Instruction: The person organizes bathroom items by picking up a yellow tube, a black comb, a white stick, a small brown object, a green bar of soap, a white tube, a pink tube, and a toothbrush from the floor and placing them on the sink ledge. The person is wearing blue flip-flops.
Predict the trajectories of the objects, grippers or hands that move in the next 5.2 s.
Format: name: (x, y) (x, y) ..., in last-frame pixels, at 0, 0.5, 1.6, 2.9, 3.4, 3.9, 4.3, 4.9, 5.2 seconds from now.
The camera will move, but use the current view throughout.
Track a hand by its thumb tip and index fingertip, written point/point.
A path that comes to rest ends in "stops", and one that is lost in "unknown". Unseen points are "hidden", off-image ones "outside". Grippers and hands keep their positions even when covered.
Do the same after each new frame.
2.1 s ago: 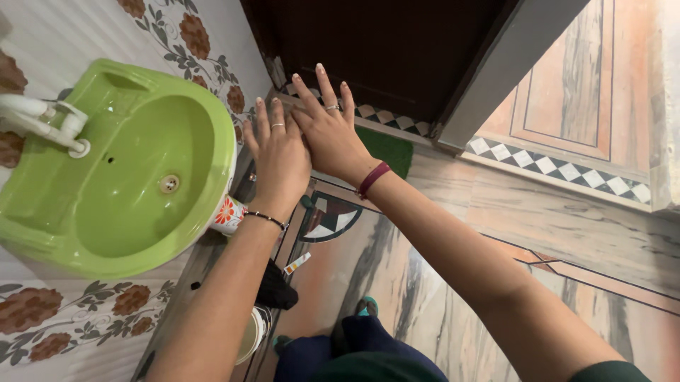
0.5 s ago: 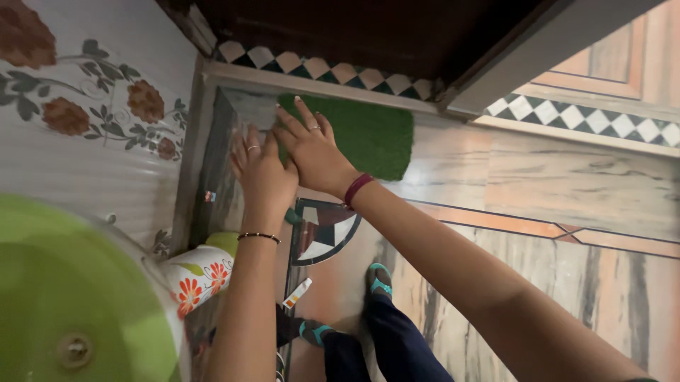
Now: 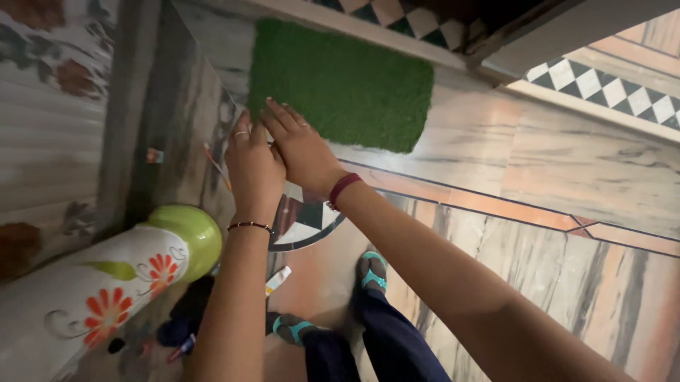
green bar of soap: hidden hidden (277, 174) (376, 248) hidden hidden hidden hidden hidden
left hand: (269, 144)/(261, 118) (296, 180)/(293, 171) (284, 177)/(284, 170) (379, 252)/(347, 223) outside unknown
right hand: (274, 151)/(263, 114) (301, 194)/(294, 168) (297, 210)/(293, 187) (373, 242)/(383, 210) outside unknown

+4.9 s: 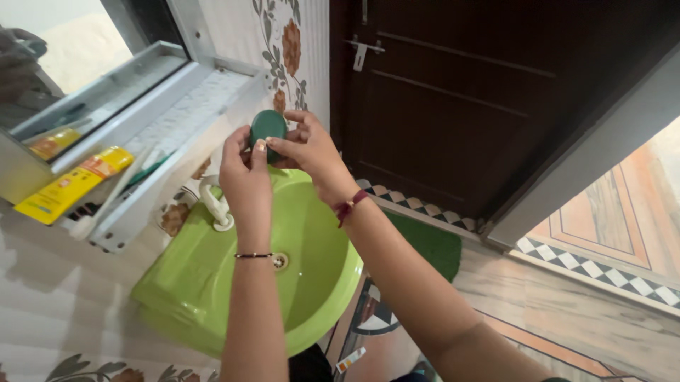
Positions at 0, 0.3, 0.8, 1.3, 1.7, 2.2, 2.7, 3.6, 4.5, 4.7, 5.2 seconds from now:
green bar of soap: (268, 134) (229, 108) (189, 71) (215, 64) (219, 65) (217, 67) (211, 71) (211, 67) (211, 67) hidden hidden
left hand: (261, 144)/(248, 130) (236, 133)/(208, 97) (200, 93)/(134, 19) (210, 103)/(175, 60) (238, 117)/(194, 77) (241, 109)/(203, 71) (240, 107)/(207, 75) (246, 124)/(228, 85) (385, 182)/(376, 157) (418, 196)/(407, 169) (445, 213)/(435, 193)
right hand: (273, 142)/(283, 117) (227, 112)/(239, 87) (211, 92)/(175, 49) (233, 84)/(214, 49) (233, 84)/(219, 51) (233, 68)/(217, 55) (227, 68)/(220, 55) (255, 117)/(235, 87) (383, 187)/(378, 157) (410, 200)/(407, 169) (437, 216)/(430, 187)

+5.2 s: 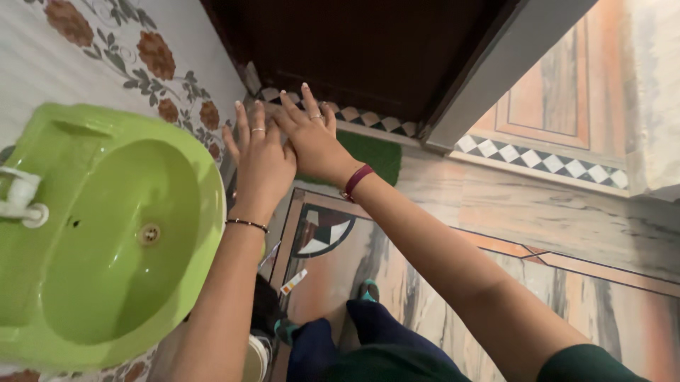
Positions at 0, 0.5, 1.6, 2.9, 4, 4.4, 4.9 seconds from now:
left hand: (288, 145)/(276, 119) (284, 163)/(273, 136) (243, 262)/(243, 219) (185, 314)/(191, 276) (287, 272)/(290, 255) (292, 272)/(292, 261) (290, 285)/(288, 267)
right hand: (285, 148)/(271, 111) (286, 166)/(271, 131) (245, 263)/(249, 213) (200, 307)/(204, 259) (286, 275)/(293, 251) (292, 274)/(296, 258) (290, 287)/(292, 270)

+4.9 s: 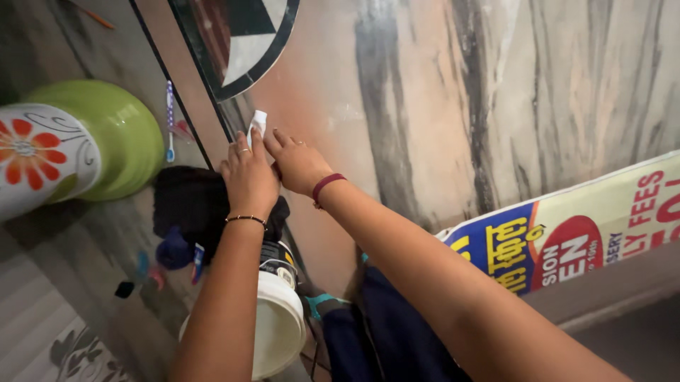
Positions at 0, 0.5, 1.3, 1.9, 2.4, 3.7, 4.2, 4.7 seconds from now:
white toothpaste tube: (256, 128) (275, 136) (264, 147) hidden hidden hidden hidden hidden
left hand: (276, 168)/(254, 132) (282, 156)/(263, 131) (278, 161)/(274, 150) (141, 193)/(97, 153) unknown
right hand: (277, 171)/(265, 135) (297, 182)/(285, 160) (285, 173)/(272, 150) unknown

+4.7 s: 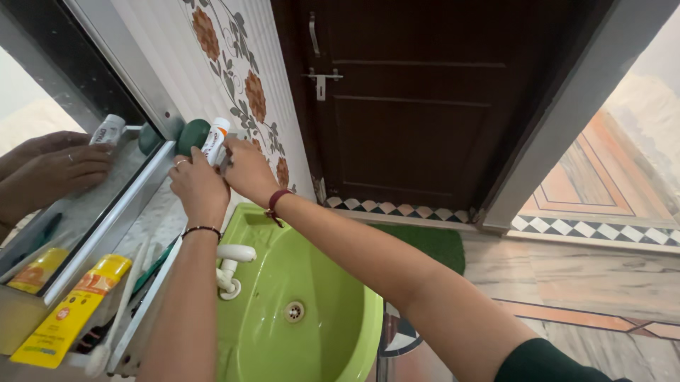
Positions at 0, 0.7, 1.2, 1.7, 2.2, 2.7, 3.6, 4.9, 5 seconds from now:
left hand: (214, 167)/(194, 148) (213, 164)/(205, 153) (207, 161)/(207, 147) (210, 160)/(211, 145) (226, 165)/(230, 153) (269, 215)/(257, 188) (439, 308)/(421, 270) (475, 302)/(462, 284) (471, 299)/(458, 281)
right hand: (221, 165)/(224, 147) (243, 178)/(221, 165) (238, 185)/(219, 166) (237, 184)/(214, 164) (232, 181)/(223, 158) (267, 226)/(264, 189) (421, 320)/(426, 274) (464, 312)/(467, 285) (461, 307)/(463, 282)

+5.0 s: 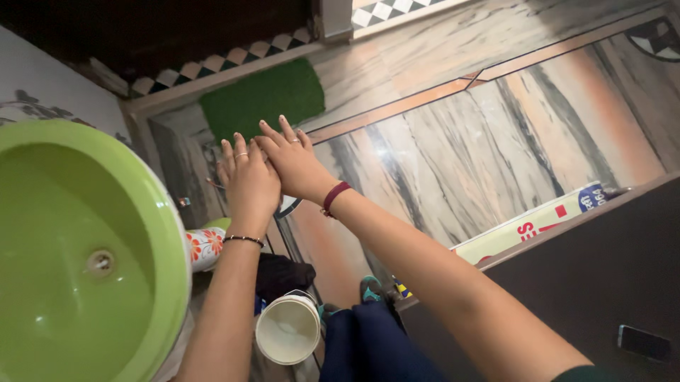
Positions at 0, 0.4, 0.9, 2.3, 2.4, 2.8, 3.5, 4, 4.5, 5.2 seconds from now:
small pink hair clip: hidden hidden hidden (278, 208) (279, 206) (285, 208) (284, 172) (273, 118) (176, 113) outside
left hand: (268, 157)/(252, 139) (272, 142)/(260, 130) (276, 167)/(271, 160) (279, 211)/(277, 212) (280, 212)/(275, 211) (289, 213)/(281, 207) (288, 174)/(285, 172) (273, 130)/(271, 126) (187, 138)/(178, 124) outside
right hand: (265, 169)/(257, 139) (270, 154)/(265, 132) (277, 174)/(272, 160) (288, 213)/(278, 206) (290, 214)/(281, 205) (293, 211)/(285, 203) (291, 179)/(285, 166) (279, 130)/(274, 123) (187, 130)/(190, 108) outside

